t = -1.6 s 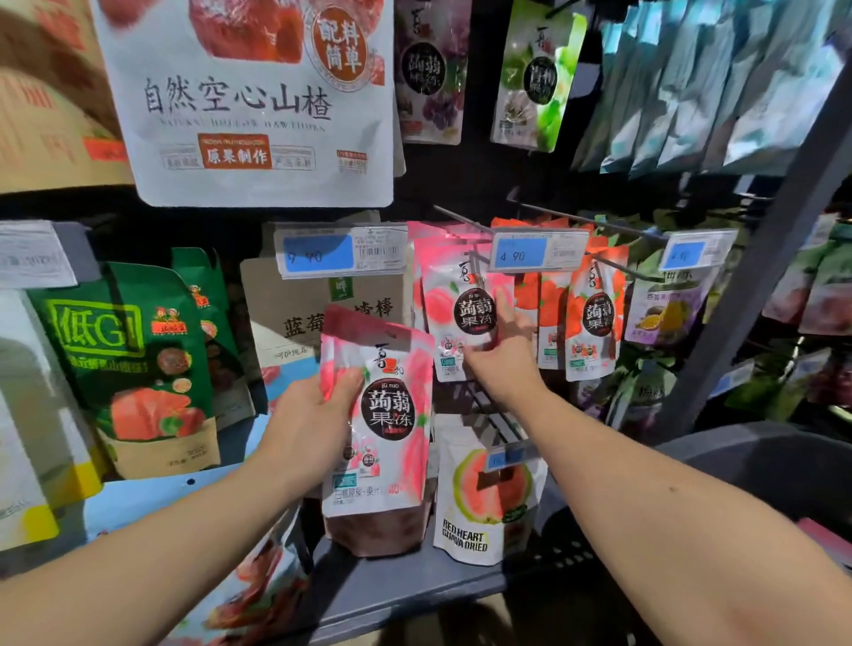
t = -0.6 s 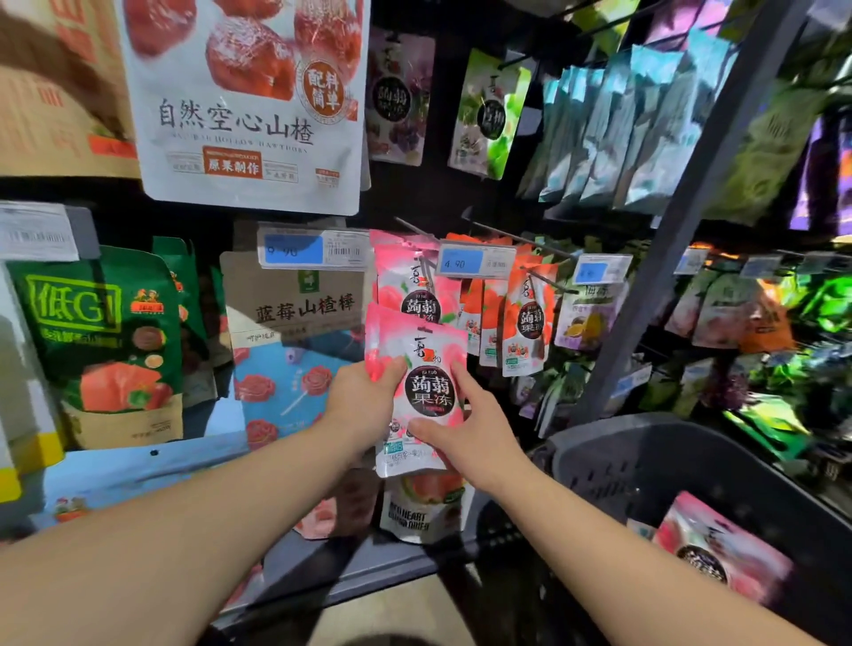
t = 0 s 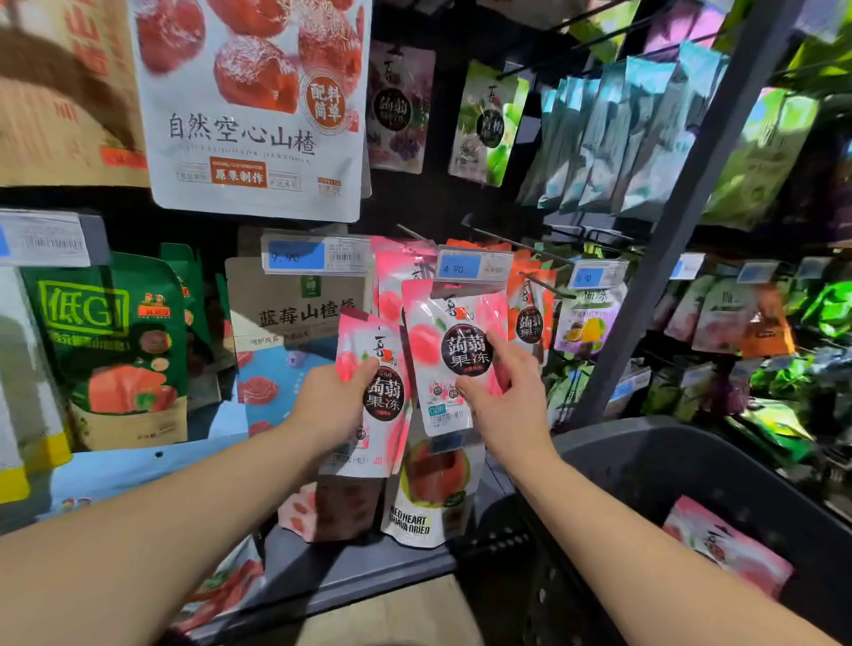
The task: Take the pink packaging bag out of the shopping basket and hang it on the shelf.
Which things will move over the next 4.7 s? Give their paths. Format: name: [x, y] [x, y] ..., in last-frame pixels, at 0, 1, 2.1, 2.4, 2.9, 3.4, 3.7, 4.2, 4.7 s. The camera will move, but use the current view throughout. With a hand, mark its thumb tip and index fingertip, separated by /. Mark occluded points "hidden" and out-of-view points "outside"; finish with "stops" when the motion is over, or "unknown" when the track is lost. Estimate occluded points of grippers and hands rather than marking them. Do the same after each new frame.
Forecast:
pink peach jelly pouch: [458, 357] [418, 316] [398, 280] [398, 280] [398, 280] hidden hidden hidden hidden
pink peach jelly pouch: [373, 397] [329, 381] [446, 352] [442, 350] [437, 339] [421, 329] [427, 328] stops
left hand: [373, 354]/[366, 397] [322, 343]/[309, 385] [426, 375]/[420, 336] [421, 372]/[397, 298] [421, 371]/[409, 309] [404, 359]/[398, 299] [414, 366]/[405, 307] [496, 417]/[485, 397] [666, 560]/[650, 532]
right hand: [458, 377]/[487, 327] [417, 349]/[429, 314] [452, 382]/[480, 320] [448, 373]/[478, 316] [454, 368]/[478, 319] [435, 363]/[438, 332] [450, 362]/[469, 317] [540, 414]/[535, 360] [795, 618]/[775, 549]

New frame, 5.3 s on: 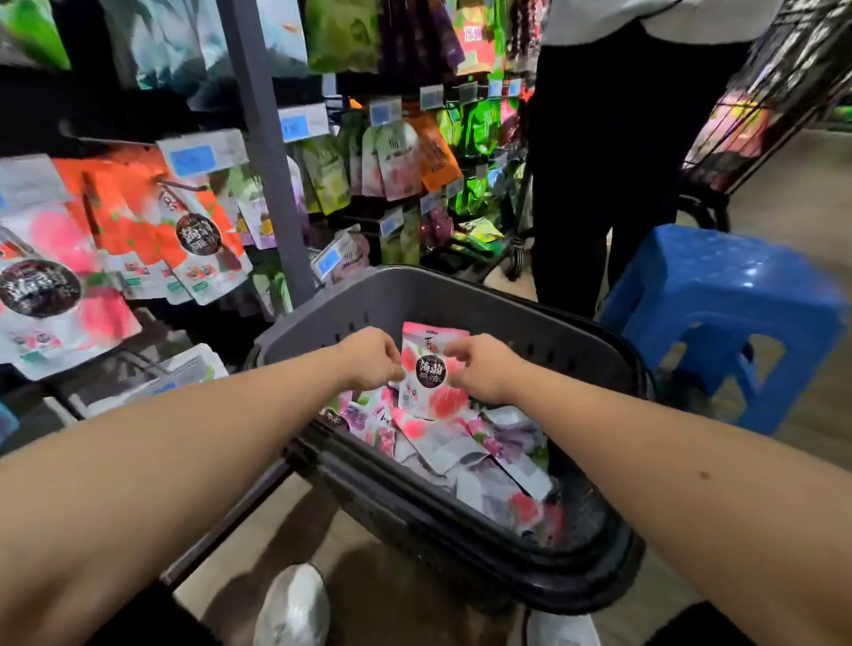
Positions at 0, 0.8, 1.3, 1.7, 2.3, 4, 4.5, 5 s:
pink peach jelly pouch: [433, 372] [432, 368] [422, 370] [426, 372] [419, 373] [388, 363] [411, 369] [388, 364]
pink peach jelly pouch: hidden hidden [461, 351] [461, 351] [461, 351] [470, 371] hidden hidden
left hand: [401, 376]/[394, 375] [410, 365]/[396, 368] [422, 380]/[406, 379] [423, 372]/[404, 373] [419, 382]/[409, 382] [380, 360]/[376, 366] [425, 356]/[409, 374] [389, 355]/[371, 368]
right hand: [453, 378]/[448, 351] [462, 394]/[460, 390] [443, 393]/[449, 392] [449, 376]/[450, 382] [443, 383]/[444, 387] [508, 366]/[501, 370] [441, 391]/[437, 392] [468, 420]/[472, 414]

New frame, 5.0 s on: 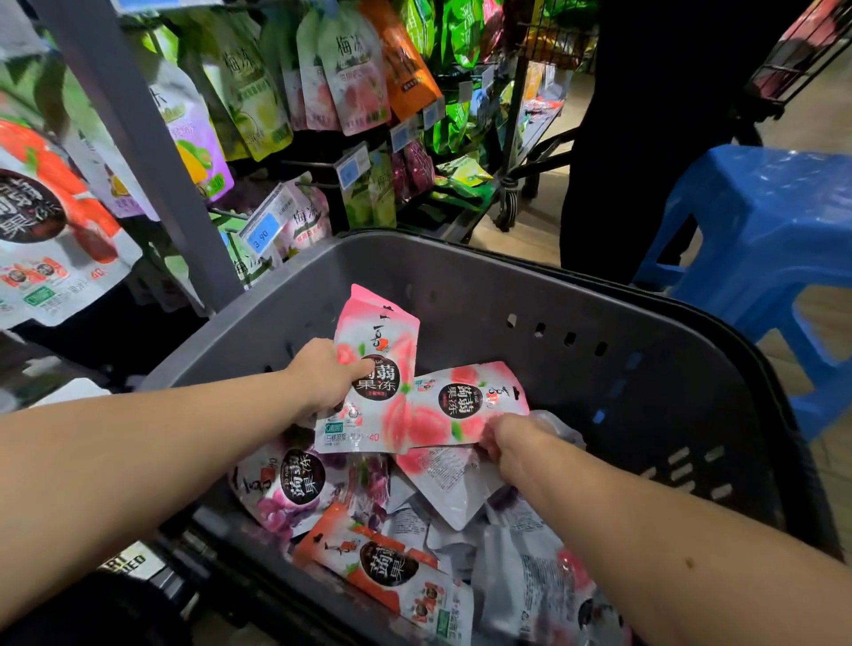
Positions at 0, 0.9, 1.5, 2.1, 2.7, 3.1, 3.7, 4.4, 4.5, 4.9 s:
pink peach jelly pouch: [369, 373] [367, 354] [338, 360] outside outside hidden outside hidden hidden hidden
pink peach jelly pouch: [455, 404] [474, 377] [420, 365] [226, 288] outside outside outside outside outside outside
left hand: [369, 362]/[345, 383] [372, 320]/[331, 373] [370, 302]/[346, 378] [56, 210]/[91, 349] unknown
right hand: [483, 434]/[488, 426] [507, 322]/[510, 350] [444, 319]/[449, 343] [257, 314]/[265, 317] outside outside outside outside outside outside

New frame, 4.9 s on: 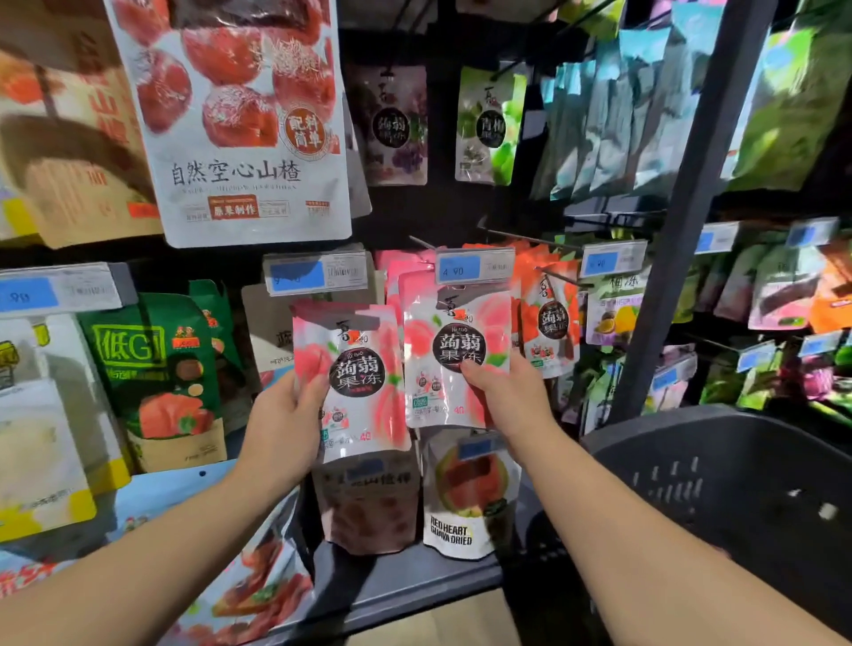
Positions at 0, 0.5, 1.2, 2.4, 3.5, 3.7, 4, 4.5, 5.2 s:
pink peach jelly pouch: [351, 380] [357, 379] [348, 374] [356, 387] [448, 370] [448, 378] [456, 372] [470, 356] [445, 342]
pink peach jelly pouch: hidden hidden hidden hidden [386, 407] [383, 409] [386, 407] [376, 402] [334, 394]
pink peach jelly pouch: [455, 352] [462, 351] [464, 345] [438, 327] [407, 289] [407, 289] [407, 289] [407, 289] hidden
left hand: [319, 374]/[300, 415] [327, 371]/[306, 409] [320, 369]/[301, 408] [328, 382]/[303, 415] [387, 379]/[368, 412] [378, 380]/[358, 414] [382, 380]/[366, 415] [369, 377]/[348, 415] [318, 376]/[302, 411]
right hand: [455, 355]/[474, 342] [470, 354]/[483, 342] [468, 364]/[492, 366] [422, 359]/[448, 343] [458, 423]/[469, 346] [475, 423]/[483, 351] [480, 418]/[490, 342] [491, 397]/[501, 331] [454, 377]/[474, 336]

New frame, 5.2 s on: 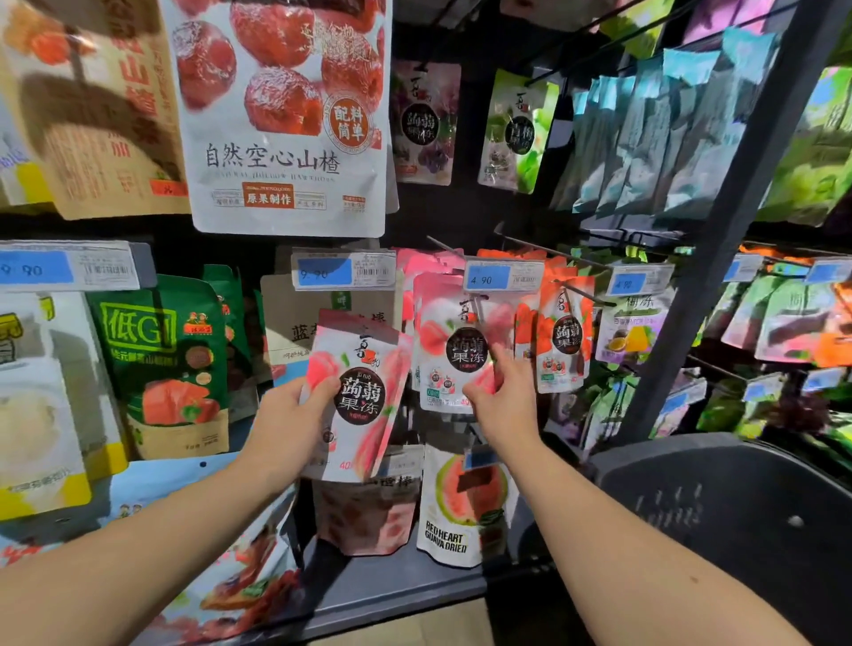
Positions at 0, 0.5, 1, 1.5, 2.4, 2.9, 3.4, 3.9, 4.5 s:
pink peach jelly pouch: [463, 349] [458, 344] [447, 290] hidden hidden hidden hidden hidden hidden
pink peach jelly pouch: [355, 397] [373, 393] [458, 380] [480, 363] [463, 355] stops
left hand: [334, 374]/[317, 410] [351, 369]/[338, 408] [438, 359]/[446, 372] [460, 382]/[433, 305] [445, 390]/[432, 325] [444, 384]/[430, 321] [447, 404]/[448, 368] [648, 520]/[634, 506] outside/[790, 644]
right hand: [469, 385]/[491, 345] [465, 380]/[488, 344] [473, 391]/[505, 330] [499, 370]/[528, 316] [472, 395]/[507, 337] [474, 394]/[517, 340] [522, 415]/[526, 394] [786, 563]/[815, 567] outside

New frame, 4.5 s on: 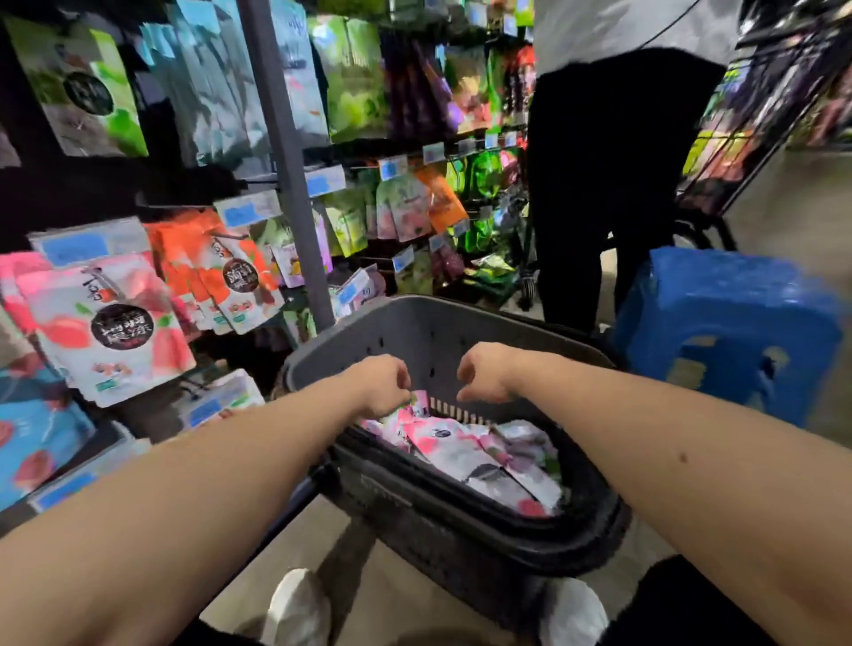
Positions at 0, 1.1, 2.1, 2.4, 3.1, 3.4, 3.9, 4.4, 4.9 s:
pink peach jelly pouch: [446, 446] [458, 461] [406, 391] [410, 374] [406, 343] [435, 330] [426, 371] [416, 413] [407, 365]
pink peach jelly pouch: hidden [506, 533] [475, 422] [462, 399] [478, 404] [472, 383] [481, 420] [454, 398] [430, 317]
left hand: [409, 394]/[403, 393] [424, 476]/[462, 434] [419, 356]/[407, 363] [407, 347]/[404, 356] [407, 315]/[397, 314] [420, 324]/[414, 315] [442, 382]/[447, 334] [440, 397]/[427, 392] [416, 328]/[424, 368]
right hand: [455, 398]/[465, 387] [480, 498]/[483, 466] [486, 423]/[494, 405] [480, 401]/[487, 390] [479, 382]/[480, 384] [478, 364]/[478, 365] [470, 390]/[478, 395] [466, 378]/[465, 382] [446, 318]/[439, 314]

